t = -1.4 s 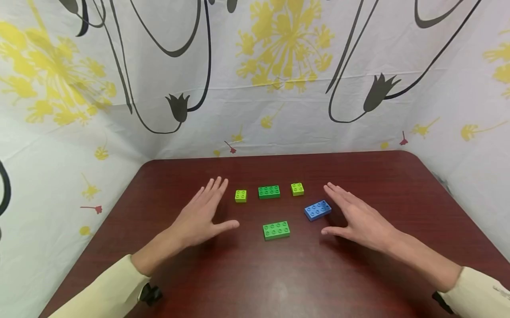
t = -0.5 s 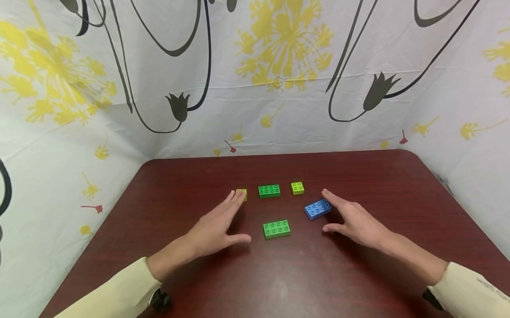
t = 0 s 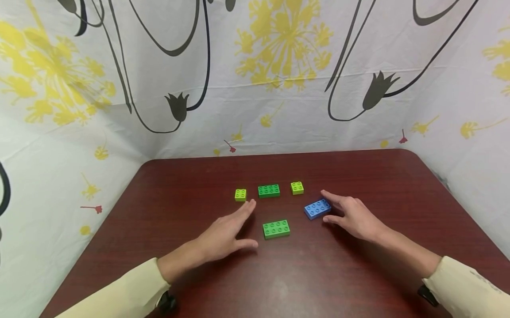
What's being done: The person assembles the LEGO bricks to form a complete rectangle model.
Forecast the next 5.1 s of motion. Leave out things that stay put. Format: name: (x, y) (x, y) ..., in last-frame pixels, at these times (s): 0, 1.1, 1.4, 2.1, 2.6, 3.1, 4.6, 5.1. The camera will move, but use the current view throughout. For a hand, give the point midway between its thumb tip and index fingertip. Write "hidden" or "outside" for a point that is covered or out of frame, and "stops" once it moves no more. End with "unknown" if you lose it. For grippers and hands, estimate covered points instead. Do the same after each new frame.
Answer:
blue 2x4 brick: (317, 208) (317, 208) (317, 208) (315, 208) (311, 209) (305, 216) (293, 227) (291, 228)
light green 2x4 brick: (276, 230) (276, 230) (276, 230) (276, 229) (270, 226) (266, 227) stops
left hand: (261, 223) (274, 227) (275, 227) (276, 227) (270, 224) (266, 225) (263, 229) (265, 229)
right hand: (328, 205) (325, 205) (326, 204) (325, 206) (323, 208) (317, 214) (303, 225) (301, 227)

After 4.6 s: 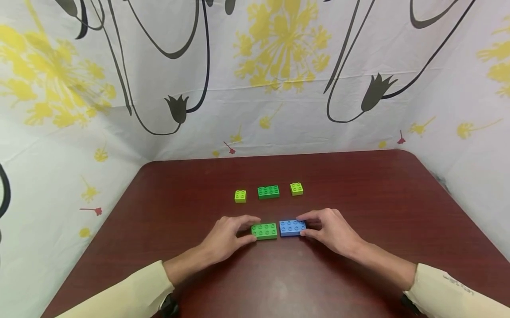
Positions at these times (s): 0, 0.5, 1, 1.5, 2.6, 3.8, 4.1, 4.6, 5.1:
left hand: (263, 230) (264, 230) (264, 228) (264, 229) (264, 229) (262, 215) (262, 200) (262, 187) (267, 187)

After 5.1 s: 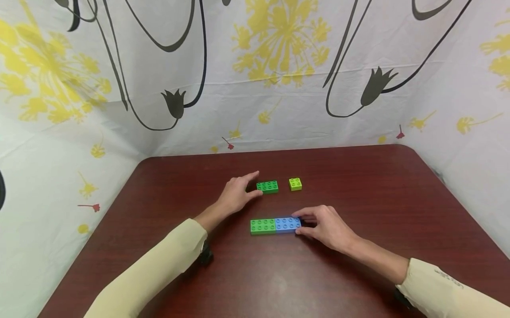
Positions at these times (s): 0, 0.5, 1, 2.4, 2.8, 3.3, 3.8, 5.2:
dark green 2x4 brick: (267, 187) (267, 187) (267, 187) (266, 191) (269, 199) (270, 210) (272, 216) (274, 221)
left hand: (266, 182) (269, 184) (269, 186) (268, 192) (269, 200) (271, 210) (273, 216) (276, 221)

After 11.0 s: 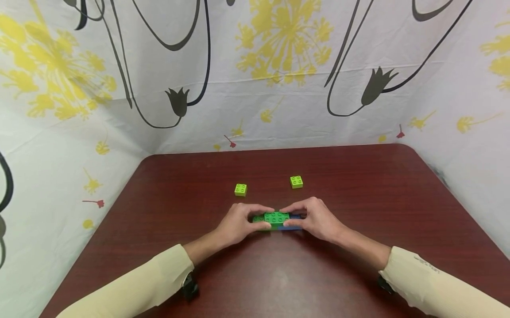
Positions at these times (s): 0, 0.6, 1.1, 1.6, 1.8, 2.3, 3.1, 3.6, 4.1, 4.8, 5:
lime 2x2 brick: (241, 189) (241, 189) (241, 189) (241, 189) (241, 189) (241, 189) (240, 190) (242, 190) (240, 189) (248, 200) (251, 204)
left hand: (278, 219) (278, 219) (277, 219) (265, 204) (256, 194) (243, 185) (244, 186) (245, 188) (245, 188) (252, 200) (255, 205)

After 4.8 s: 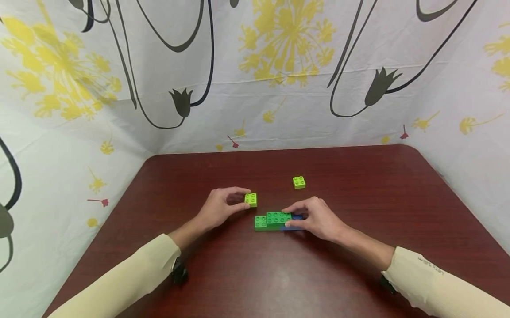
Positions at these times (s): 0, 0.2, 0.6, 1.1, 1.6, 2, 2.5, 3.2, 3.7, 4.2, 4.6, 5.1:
lime 2x2 brick: (250, 200) (253, 204) (256, 211) (259, 216) stops
left hand: (254, 200) (257, 205) (261, 212) (264, 218) (265, 220) (265, 220) (265, 220) (266, 221) (265, 221) (266, 220) (265, 220) (272, 218)

